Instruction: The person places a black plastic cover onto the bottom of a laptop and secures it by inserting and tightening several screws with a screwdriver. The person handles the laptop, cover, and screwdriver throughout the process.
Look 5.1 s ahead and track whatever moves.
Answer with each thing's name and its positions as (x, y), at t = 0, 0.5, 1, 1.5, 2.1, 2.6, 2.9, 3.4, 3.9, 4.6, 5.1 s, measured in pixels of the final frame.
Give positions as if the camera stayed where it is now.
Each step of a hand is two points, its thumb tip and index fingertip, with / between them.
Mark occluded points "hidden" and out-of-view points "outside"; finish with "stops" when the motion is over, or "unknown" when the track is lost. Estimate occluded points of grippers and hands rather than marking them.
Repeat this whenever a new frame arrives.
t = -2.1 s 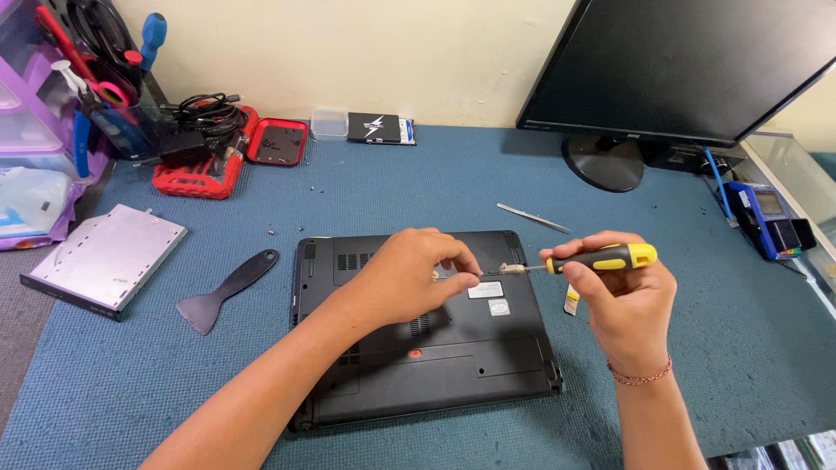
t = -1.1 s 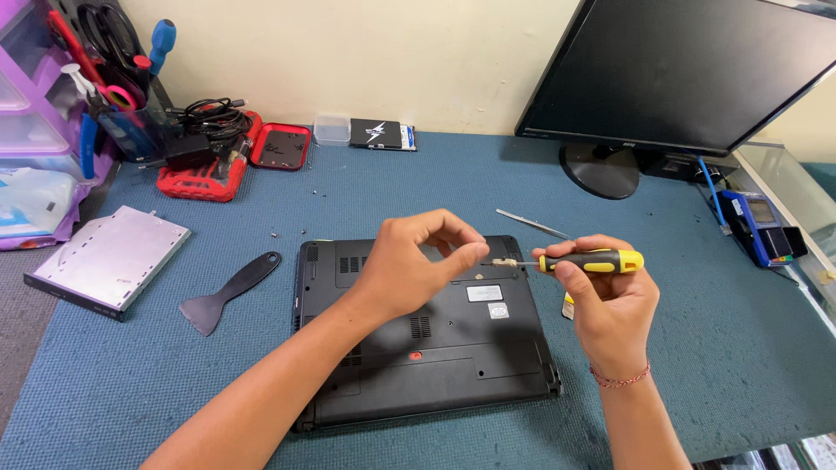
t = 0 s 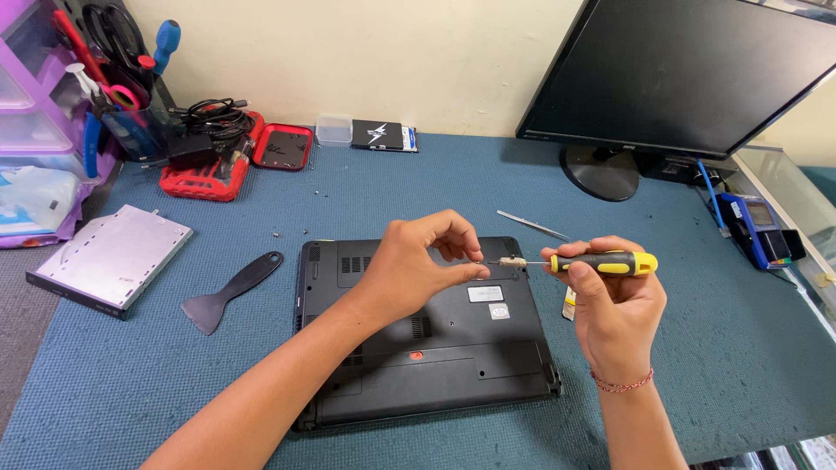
yellow and black screwdriver: (577, 264) (566, 271) (521, 295) (492, 299) (476, 288) (508, 265) (514, 264) (513, 256) (509, 262) (501, 265) (499, 264)
small black screw: (485, 262) (486, 267) (464, 322) (449, 324) (448, 323) (458, 299) (458, 281) (450, 256) (446, 254) (452, 262) (453, 259)
left hand: (487, 274)/(475, 254) (489, 276)/(474, 264) (431, 311)/(440, 276) (432, 312)/(438, 279) (434, 319)/(442, 288) (454, 307)/(449, 310) (457, 291)/(454, 288) (452, 259)/(450, 263) (452, 260)/(449, 254) (456, 270)/(457, 262) (449, 261)/(452, 259)
right hand: (576, 265)/(595, 246) (565, 273)/(578, 258) (505, 295)/(521, 271) (473, 306)/(487, 279) (461, 302)/(466, 273) (504, 263)/(508, 247) (518, 260)/(516, 246) (520, 257)/(516, 249) (512, 267)/(511, 255) (500, 272)/(502, 258) (496, 270)/(500, 258)

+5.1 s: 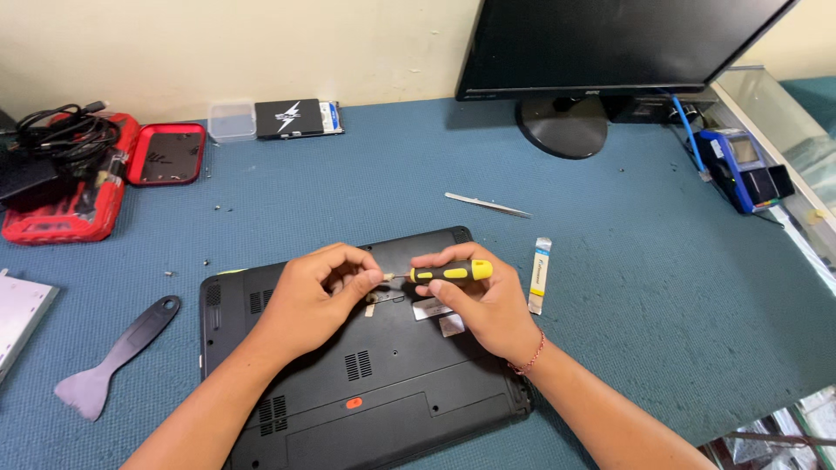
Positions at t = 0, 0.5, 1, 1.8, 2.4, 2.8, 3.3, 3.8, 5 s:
yellow and black screwdriver: (435, 274) (441, 272) (457, 268) (445, 272) (452, 270) (451, 268) (451, 268) (448, 296) (407, 325)
small black screw: (376, 278) (376, 274) (377, 271) (371, 271) (372, 268) (370, 269) (370, 268) (400, 362) hidden
left hand: (374, 278)/(379, 275) (384, 278)/(383, 270) (384, 290)/(377, 268) (363, 271)/(370, 269) (373, 275)/(356, 265) (371, 275)/(354, 267) (371, 274)/(347, 264) (393, 332)/(369, 272) (422, 354)/(412, 342)
right hand: (431, 283)/(437, 264) (439, 279)/(443, 263) (461, 270)/(468, 257) (447, 276)/(455, 261) (458, 272)/(468, 257) (457, 272)/(466, 258) (453, 273)/(464, 254) (449, 300)/(444, 254) (386, 334)/(411, 321)

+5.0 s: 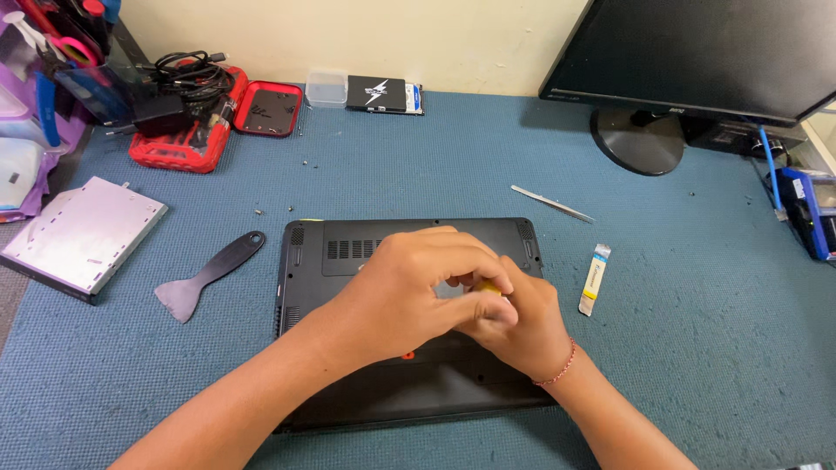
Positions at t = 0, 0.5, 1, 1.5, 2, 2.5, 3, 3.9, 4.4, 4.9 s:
yellow and black screwdriver: (486, 289) (479, 296) (500, 294) (505, 283) (541, 258) (642, 305) (642, 371) (654, 386) (511, 328) (402, 260)
small black screw: hidden hidden hidden hidden hidden hidden hidden (569, 381) (424, 329) (323, 269)
left hand: (511, 308)/(501, 297) (468, 277)/(517, 283) (504, 297)/(537, 277) (468, 255)/(509, 244) (457, 303)/(459, 290) (515, 426)/(522, 377) (553, 417)/(559, 393) (561, 387)/(557, 372) (413, 331)/(414, 332) (331, 277)/(326, 258)
right hand: (454, 299)/(481, 291) (468, 315)/(479, 303) (469, 307)/(493, 301) (484, 302)/(498, 280) (531, 267)/(543, 243) (641, 311)/(639, 285) (626, 382)/(638, 359) (646, 394)/(652, 375) (520, 338)/(536, 340) (409, 272)/(418, 275)

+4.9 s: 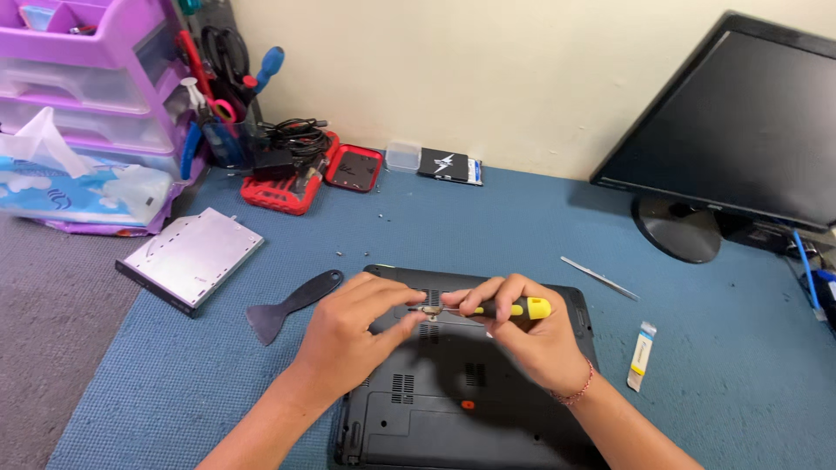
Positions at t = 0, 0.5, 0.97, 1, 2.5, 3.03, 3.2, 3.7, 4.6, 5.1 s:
yellow and black screwdriver: (486, 309) (434, 222) (442, 232) (441, 232) (400, 225) (384, 229) (377, 226) (375, 228) (387, 235) (386, 230)
small black screw: (415, 308) (350, 247) (377, 258) (376, 258) (368, 262) hidden hidden hidden hidden hidden
left hand: (421, 316)/(419, 299) (338, 244)/(346, 245) (376, 262)/(373, 259) (375, 262)/(373, 259) (378, 302)/(355, 250) (403, 209)/(389, 187) (393, 205)/(393, 196) (389, 208)/(391, 201) (397, 215)/(406, 210) (376, 206)/(404, 203)
right hand: (490, 321)/(503, 324) (432, 230)/(440, 206) (443, 231)/(460, 207) (442, 231)/(459, 208) (390, 233)/(396, 200) (369, 244)/(383, 217) (350, 250)/(368, 207) (364, 248)/(373, 208) (376, 249)/(387, 225) (369, 257)/(377, 235)

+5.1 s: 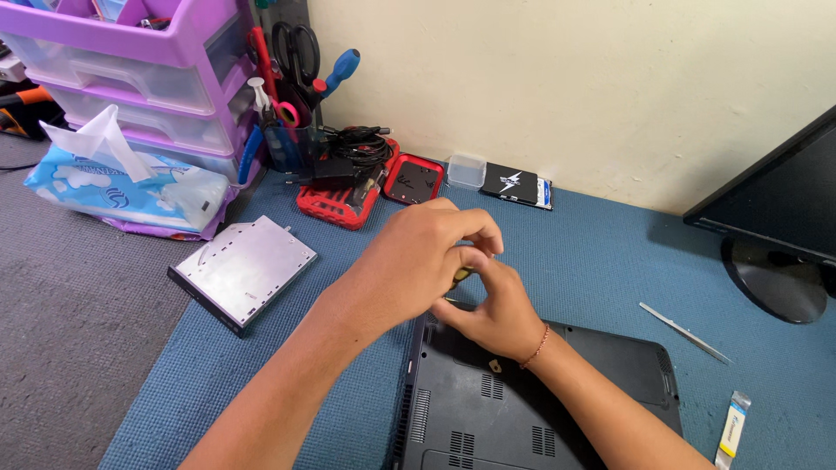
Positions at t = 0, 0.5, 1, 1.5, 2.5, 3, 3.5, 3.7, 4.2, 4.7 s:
yellow and black screwdriver: (461, 274) (461, 269) (464, 273) (459, 271) (540, 231) (539, 226) (538, 222) (537, 225) (550, 214) (543, 219)
left hand: (458, 252)/(492, 252) (479, 253)/(484, 250) (489, 262)/(510, 243) (487, 258)/(494, 262) (474, 242)/(480, 233) (496, 238)/(490, 234) (482, 225)/(469, 226) (486, 233)/(480, 231) (446, 250)/(450, 235) (455, 227)/(460, 224)
right hand: (435, 297)/(447, 275) (441, 282)/(464, 252) (452, 292)/(459, 272) (453, 283)/(457, 267) (529, 235)/(550, 226) (526, 230)/(530, 227) (533, 224)/(541, 221) (527, 224)/(533, 222) (542, 213)/(557, 211) (535, 216)/(554, 214)

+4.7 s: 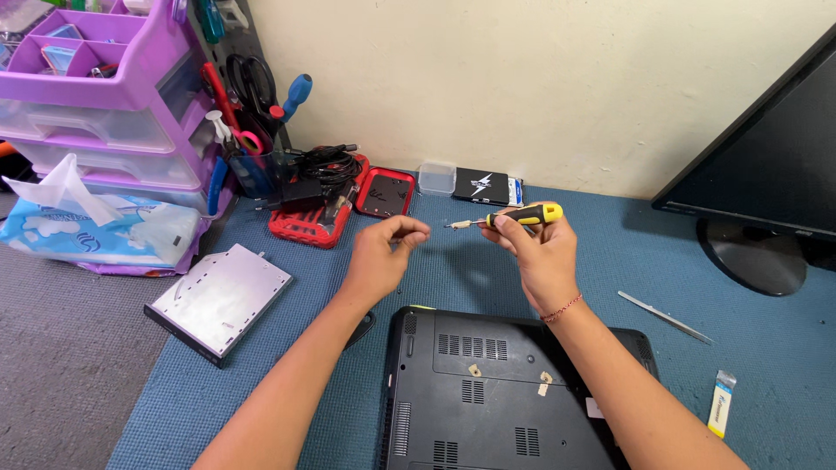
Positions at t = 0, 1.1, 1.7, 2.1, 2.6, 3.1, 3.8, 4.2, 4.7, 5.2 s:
yellow and black screwdriver: (507, 219) (503, 227) (509, 225) (506, 232) (501, 237) (504, 233) (620, 300) (634, 392) (614, 429) (628, 441)
small black screw: (428, 232) (439, 240) (434, 226) (434, 226) (433, 223) (434, 219) (550, 332) (581, 451) hidden hidden
left hand: (425, 236)/(429, 232) (435, 259)/(430, 235) (424, 222)/(425, 216) (427, 224)/(433, 224) (426, 222)/(432, 219) (428, 221)/(433, 218) (528, 363)/(539, 346) (544, 397)/(556, 387) (565, 396)/(563, 387) outside/(658, 433)
right hand: (499, 218)/(518, 213) (491, 226)/(514, 217) (500, 224)/(525, 219) (496, 234)/(528, 225) (487, 241)/(518, 229) (491, 233)/(519, 224) (617, 306)/(631, 274) (620, 411)/(631, 358) (597, 443)/(614, 404) (586, 457)/(606, 437)

